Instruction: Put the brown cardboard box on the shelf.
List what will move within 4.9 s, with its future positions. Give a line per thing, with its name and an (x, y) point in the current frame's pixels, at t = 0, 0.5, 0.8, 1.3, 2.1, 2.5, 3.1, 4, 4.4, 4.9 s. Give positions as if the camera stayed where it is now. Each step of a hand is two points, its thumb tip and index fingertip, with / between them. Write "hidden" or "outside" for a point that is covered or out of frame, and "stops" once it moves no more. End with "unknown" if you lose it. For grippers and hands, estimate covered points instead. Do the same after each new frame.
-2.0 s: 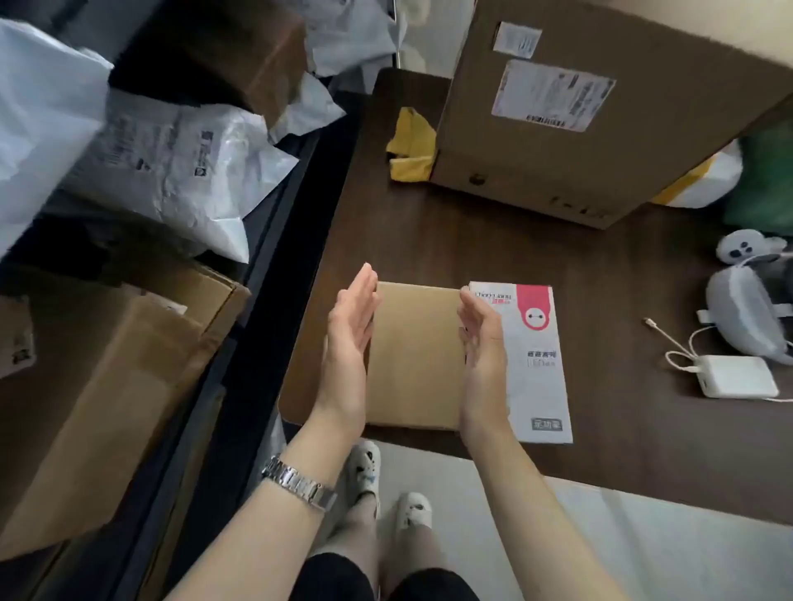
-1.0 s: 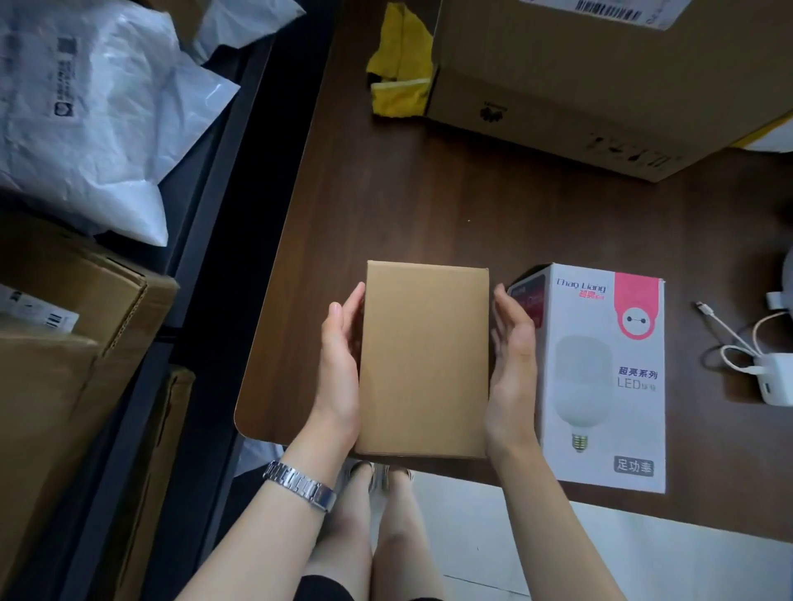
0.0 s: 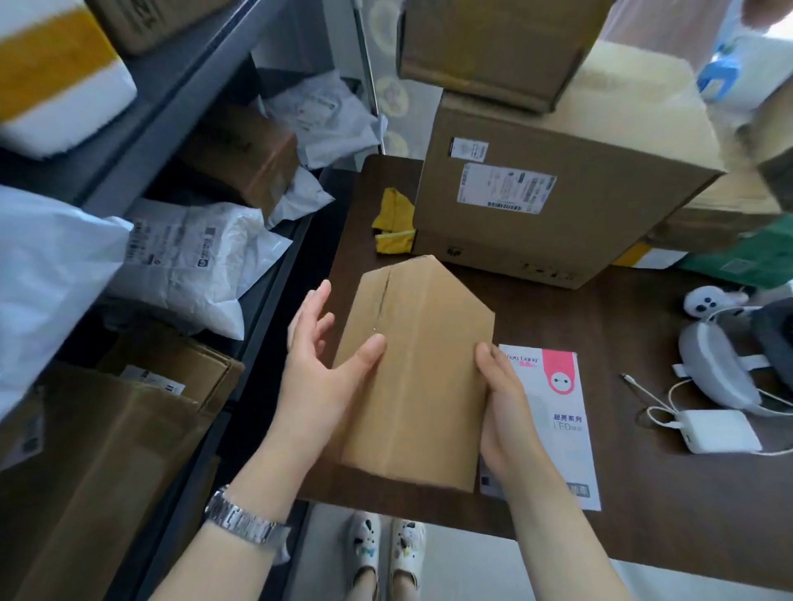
brown cardboard box: (415, 372) (381, 398) (409, 394) (379, 396) (384, 368) (363, 383) outside hidden hidden hidden
left hand: (381, 338)/(335, 275) (364, 379)/(344, 334) (340, 368)/(341, 342) (336, 362)/(344, 349) (338, 327)/(320, 280) (304, 344)/(280, 291) outside unknown
right hand: (472, 342)/(459, 334) (414, 356)/(416, 336) (443, 360)/(419, 359) (435, 356)/(429, 318) (437, 331)/(424, 312) (421, 334)/(417, 300) (425, 588)/(376, 484) unknown

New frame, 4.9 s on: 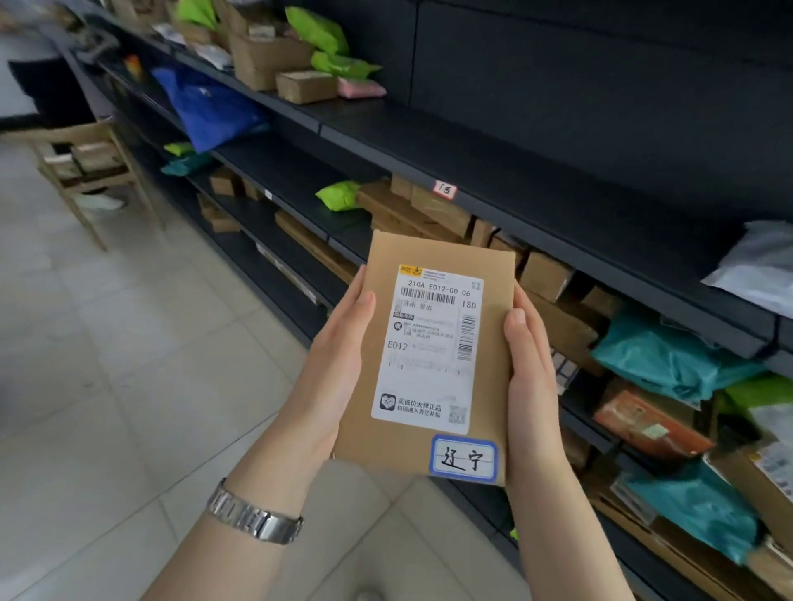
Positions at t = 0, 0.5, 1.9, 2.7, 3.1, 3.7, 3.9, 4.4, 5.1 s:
brown cardboard box: (428, 357) (312, 243) (156, 121) (171, 95) (186, 109) (181, 137) (193, 136) (237, 132) (250, 135)
left hand: (369, 288)/(376, 260) (263, 202)/(281, 199) (130, 105)/(141, 111) (171, 89)/(181, 89) (191, 108)/(194, 104) (194, 136)/(195, 132) (206, 134)/(205, 132) (245, 124)/(252, 135) (259, 124)/(264, 133)
right hand: (505, 311)/(502, 281) (371, 208)/(373, 188) (182, 102)/(184, 93) (192, 99)/(206, 95) (204, 112)/(217, 108) (192, 137)/(208, 137) (206, 140)/(220, 136) (257, 136)/(268, 136) (272, 138)/(284, 143)

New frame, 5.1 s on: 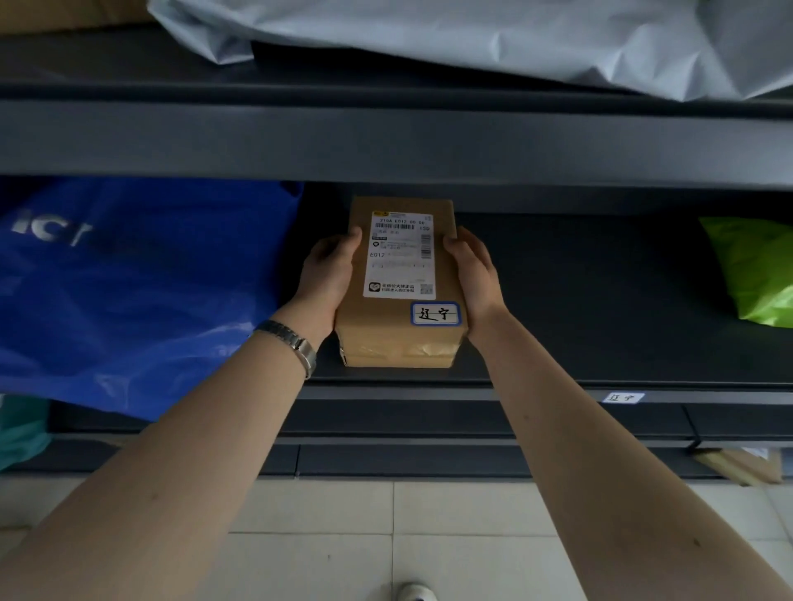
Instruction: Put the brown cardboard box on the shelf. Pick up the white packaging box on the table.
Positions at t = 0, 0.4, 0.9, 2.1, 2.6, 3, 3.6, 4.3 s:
left hand: (359, 226)/(355, 237) (326, 212)/(327, 206) (166, 265)/(200, 186) unknown
right hand: (443, 245)/(452, 233) (478, 238)/(478, 225) (618, 391)/(604, 290) unknown

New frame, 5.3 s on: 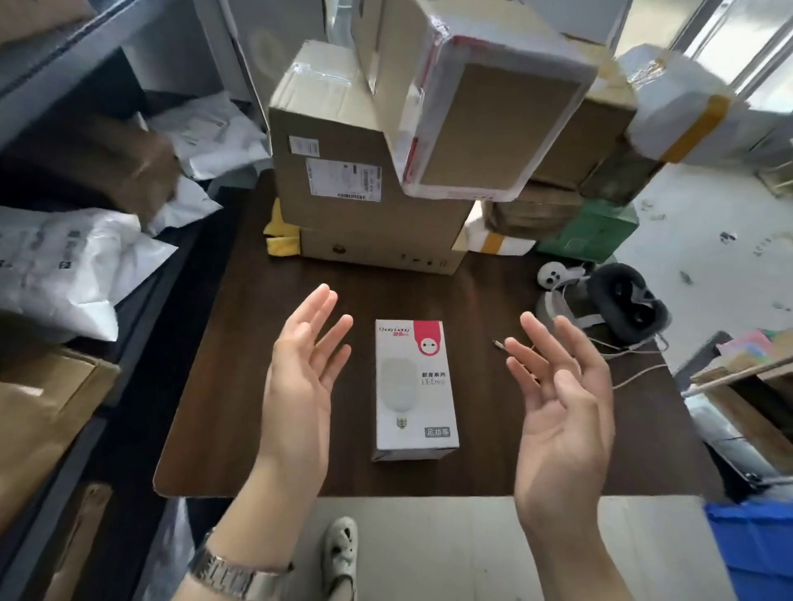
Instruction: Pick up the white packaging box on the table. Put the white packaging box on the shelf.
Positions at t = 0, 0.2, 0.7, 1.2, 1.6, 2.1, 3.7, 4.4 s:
white and pink LED bulb box: (414, 389) (414, 389) (415, 390) (410, 349) (436, 325) (426, 339) (381, 347) (373, 336)
left hand: (304, 324)/(330, 283) (338, 295)/(353, 276) (362, 338)/(381, 350) (377, 301)/(401, 309) (379, 250)/(415, 250) (417, 261)/(328, 224) (314, 235)/(313, 201) (305, 223)/(297, 172)
right hand: (559, 376)/(555, 324) (502, 334)/(496, 307) (444, 346)/(447, 337) (440, 309)/(433, 297) (492, 264)/(481, 241) (515, 290)/(484, 265) (456, 260)/(383, 285) (431, 264)/(399, 257)

